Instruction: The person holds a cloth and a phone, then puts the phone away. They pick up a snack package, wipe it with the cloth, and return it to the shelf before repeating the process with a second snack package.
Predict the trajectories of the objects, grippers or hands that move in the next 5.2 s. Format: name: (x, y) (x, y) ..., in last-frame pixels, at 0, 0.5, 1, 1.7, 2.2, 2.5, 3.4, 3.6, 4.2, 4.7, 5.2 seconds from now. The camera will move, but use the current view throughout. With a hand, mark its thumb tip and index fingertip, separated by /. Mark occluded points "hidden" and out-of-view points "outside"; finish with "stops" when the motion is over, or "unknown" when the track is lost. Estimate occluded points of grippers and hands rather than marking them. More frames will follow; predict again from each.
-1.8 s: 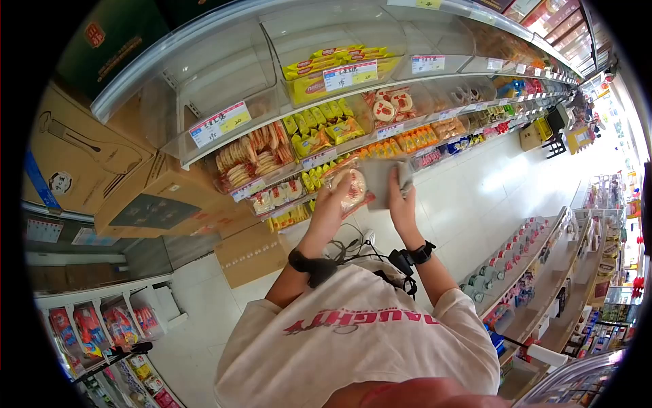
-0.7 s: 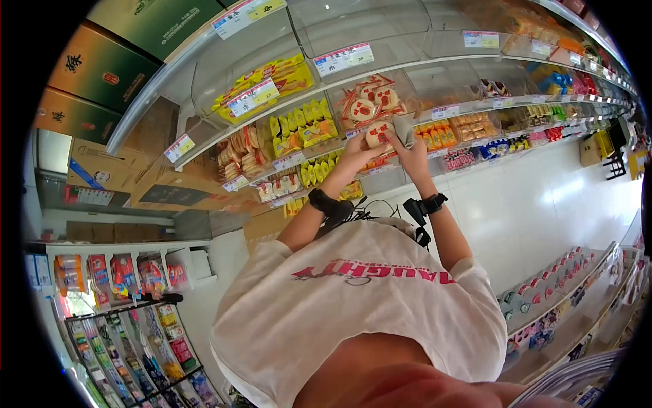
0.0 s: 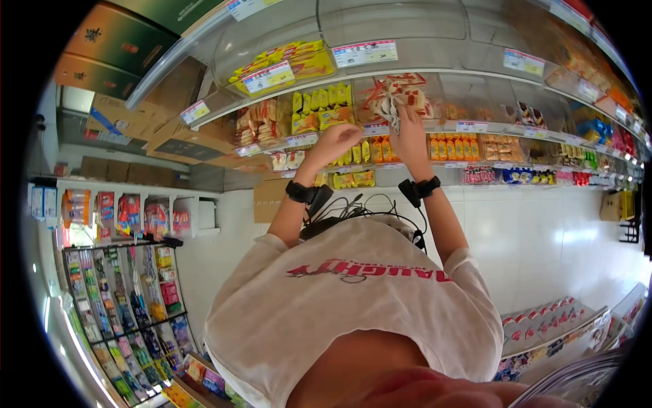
gray cloth: (390, 110) (372, 109) (264, 142) (233, 138) (194, 158) (242, 143) (317, 166) (324, 164) (247, 176) (262, 163) (290, 165)
round rice cracker packet with red print: hidden hidden hidden (231, 132) (221, 149) (215, 162) (292, 167) (308, 155) (270, 149) (271, 178) (281, 190)
left hand: (360, 134)/(362, 132) (263, 130)/(274, 134) (247, 135)/(244, 131) (226, 132)/(234, 124) (190, 157)/(207, 147) (210, 160)/(222, 158) (291, 161)/(290, 157) (292, 151)/(304, 145) (240, 152)/(266, 146) (251, 157)/(287, 153) (266, 157)/(301, 164)
right hand: (393, 121)/(399, 103) (371, 112)/(374, 106) (261, 141)/(266, 138) (225, 143)/(234, 134) (195, 174)/(194, 156) (236, 141)/(246, 138) (311, 170)/(314, 158) (323, 175)/(322, 150) (246, 198)/(241, 167) (260, 177)/(261, 154) (284, 171)/(289, 154)

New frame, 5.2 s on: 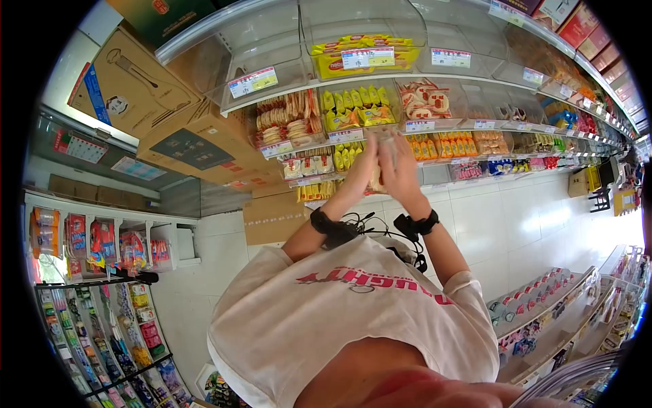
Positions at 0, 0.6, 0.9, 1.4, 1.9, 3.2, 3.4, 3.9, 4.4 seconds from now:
gray cloth: (386, 145) (387, 153) (406, 147) (371, 147) (396, 163) (399, 164) (395, 166) (364, 165) (356, 158)
round rice cracker packet with red print: (376, 171) (366, 157) (362, 154) (360, 155) (366, 157) (379, 159) (375, 163) (346, 170) (339, 183)
left hand: (367, 134)/(391, 146) (352, 132)/(365, 149) (346, 135)/(357, 142) (357, 143)/(365, 150) (342, 146)/(360, 144) (374, 162)/(375, 154) (371, 167)/(370, 155) (336, 164)/(333, 152) (331, 177)/(330, 157)
right hand: (382, 150)/(382, 136) (375, 153)/(372, 151) (396, 144)/(397, 141) (365, 150)/(372, 133) (391, 155)/(387, 154) (393, 160)/(387, 159) (390, 160)/(383, 160) (357, 163)/(355, 161) (350, 169)/(354, 164)

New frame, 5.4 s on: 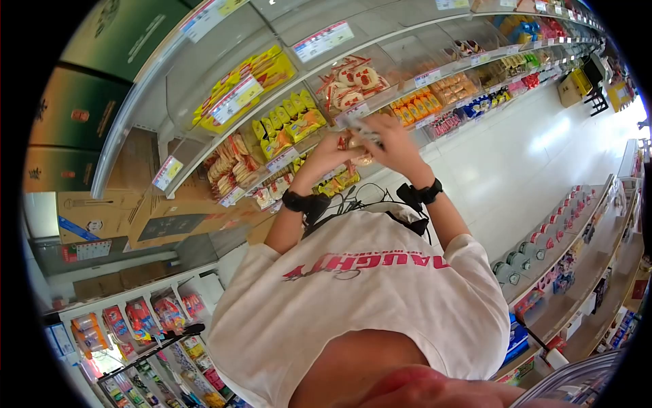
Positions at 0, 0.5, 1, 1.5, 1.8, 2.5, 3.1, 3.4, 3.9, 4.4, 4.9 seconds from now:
gray cloth: (359, 129) (410, 83) (358, 98) (337, 107) (319, 98) (247, 186) (207, 173) (207, 175) (214, 193) (186, 196) (223, 203)
round rice cracker packet with red print: (354, 147) (363, 96) (349, 80) (339, 78) hidden hidden hidden hidden hidden hidden hidden
round rice cracker packet with red print: hidden hidden hidden hidden hidden hidden hidden hidden (211, 171) (194, 195) (207, 205)
left hand: (362, 149)/(359, 145) (365, 99)/(363, 93) (336, 78)/(348, 77) (305, 132)/(304, 124) (244, 160)/(250, 153) (221, 178)/(223, 171) (205, 157)/(215, 149) (202, 161)/(211, 154) (205, 172)/(210, 168) (196, 197)/(200, 191) (195, 212)/(203, 205)
right hand: (365, 134)/(364, 117) (403, 95)/(404, 87) (360, 107)/(356, 89) (336, 109)/(338, 98) (323, 101)/(322, 99) (245, 167)/(247, 168) (209, 181)/(203, 168) (210, 183)/(205, 168) (218, 200)/(215, 190) (191, 204)/(186, 189) (214, 184)/(211, 186)

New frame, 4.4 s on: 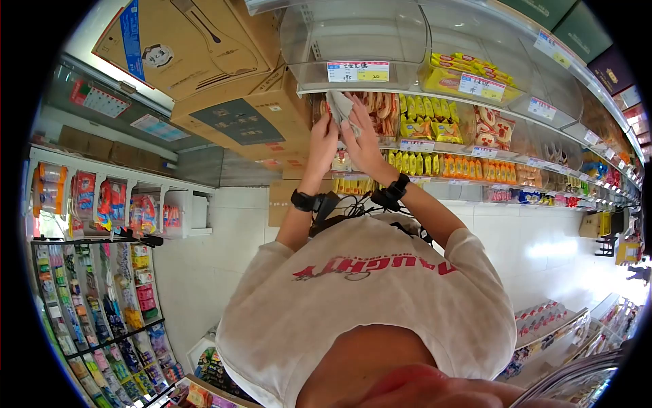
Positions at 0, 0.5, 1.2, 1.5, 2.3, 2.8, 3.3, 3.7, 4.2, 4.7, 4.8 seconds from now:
gray cloth: (341, 109) (366, 146) (405, 124) (424, 150) (481, 164) (488, 174) (494, 165) (470, 144) (471, 175) (478, 200) (478, 202)
round rice cracker packet with red print: (331, 114) (343, 135) (398, 133) (433, 134) (463, 178) (471, 159) (474, 163) (465, 177) (460, 164) (464, 170) (464, 170)
left hand: (334, 118)/(341, 116) (324, 131)/(334, 131) (382, 133)/(403, 127) (406, 123)/(432, 122) (473, 177)/(468, 160) (469, 161)/(466, 159) (476, 173)/(467, 149) (481, 180)/(473, 178) (464, 145)/(453, 152) (466, 142)/(452, 158) (466, 143)/(451, 159)
right hand: (344, 122)/(344, 102) (377, 122)/(359, 120) (400, 141)/(401, 119) (421, 172)/(425, 144) (481, 166)/(478, 159) (503, 166)/(489, 162) (484, 169)/(480, 165) (467, 162)/(466, 147) (467, 178)/(468, 161) (493, 179)/(480, 168) (490, 180)/(479, 169)

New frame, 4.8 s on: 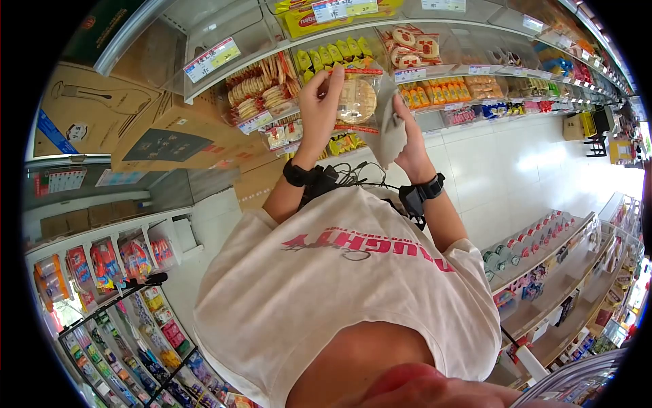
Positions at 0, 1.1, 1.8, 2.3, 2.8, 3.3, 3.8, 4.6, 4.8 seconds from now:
gray cloth: (390, 129) (301, 105) (351, 131) (434, 131) (463, 164) (475, 154) (469, 131) (432, 146) (423, 131)
round rice cracker packet with red print: (354, 100) hidden (325, 134) (398, 144) (448, 152) (461, 140) (446, 138) (422, 165) (410, 157)
left hand: (342, 71)/(337, 94) (327, 105)/(344, 128) (336, 132)/(332, 138) (396, 132)/(393, 135) (456, 140)/(447, 145) (461, 140)/(458, 125) (445, 140)/(441, 129) (423, 154)/(422, 153) (407, 149)/(409, 148)
right hand: (394, 98)/(379, 92) (318, 113)/(313, 91) (346, 119)/(340, 123) (451, 120)/(436, 125) (463, 150)/(455, 136) (492, 141)/(479, 137) (470, 130)/(464, 126) (427, 143)/(427, 146) (422, 135)/(424, 132)

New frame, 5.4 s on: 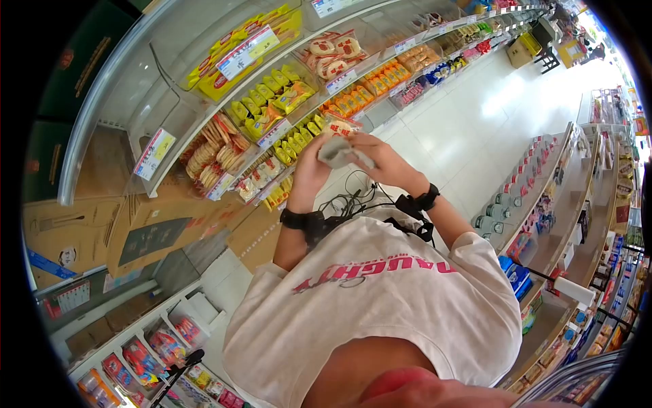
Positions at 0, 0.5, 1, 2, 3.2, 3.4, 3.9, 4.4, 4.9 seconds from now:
gray cloth: (341, 154) (384, 106) (348, 61) (318, 92) (297, 172) (296, 165) (308, 165) (325, 163) (330, 149)
round rice cracker packet with red print: (339, 132) (357, 104) (339, 52) hidden hidden hidden hidden hidden hidden
left hand: (316, 133)/(331, 131) (355, 109)/(354, 108) (341, 66)/(339, 61) (278, 143)/(277, 137) (275, 169)/(268, 162) (279, 167)/(272, 157) (286, 166)/(281, 160) (323, 175)/(309, 146) (306, 154)/(305, 155)
right hand: (352, 157)/(350, 149) (373, 101)/(367, 103) (369, 77)/(355, 53) (319, 73)/(316, 76) (317, 160)/(311, 157) (331, 158)/(320, 150) (339, 164)/(327, 151) (337, 161)/(316, 140) (330, 149)/(321, 136)

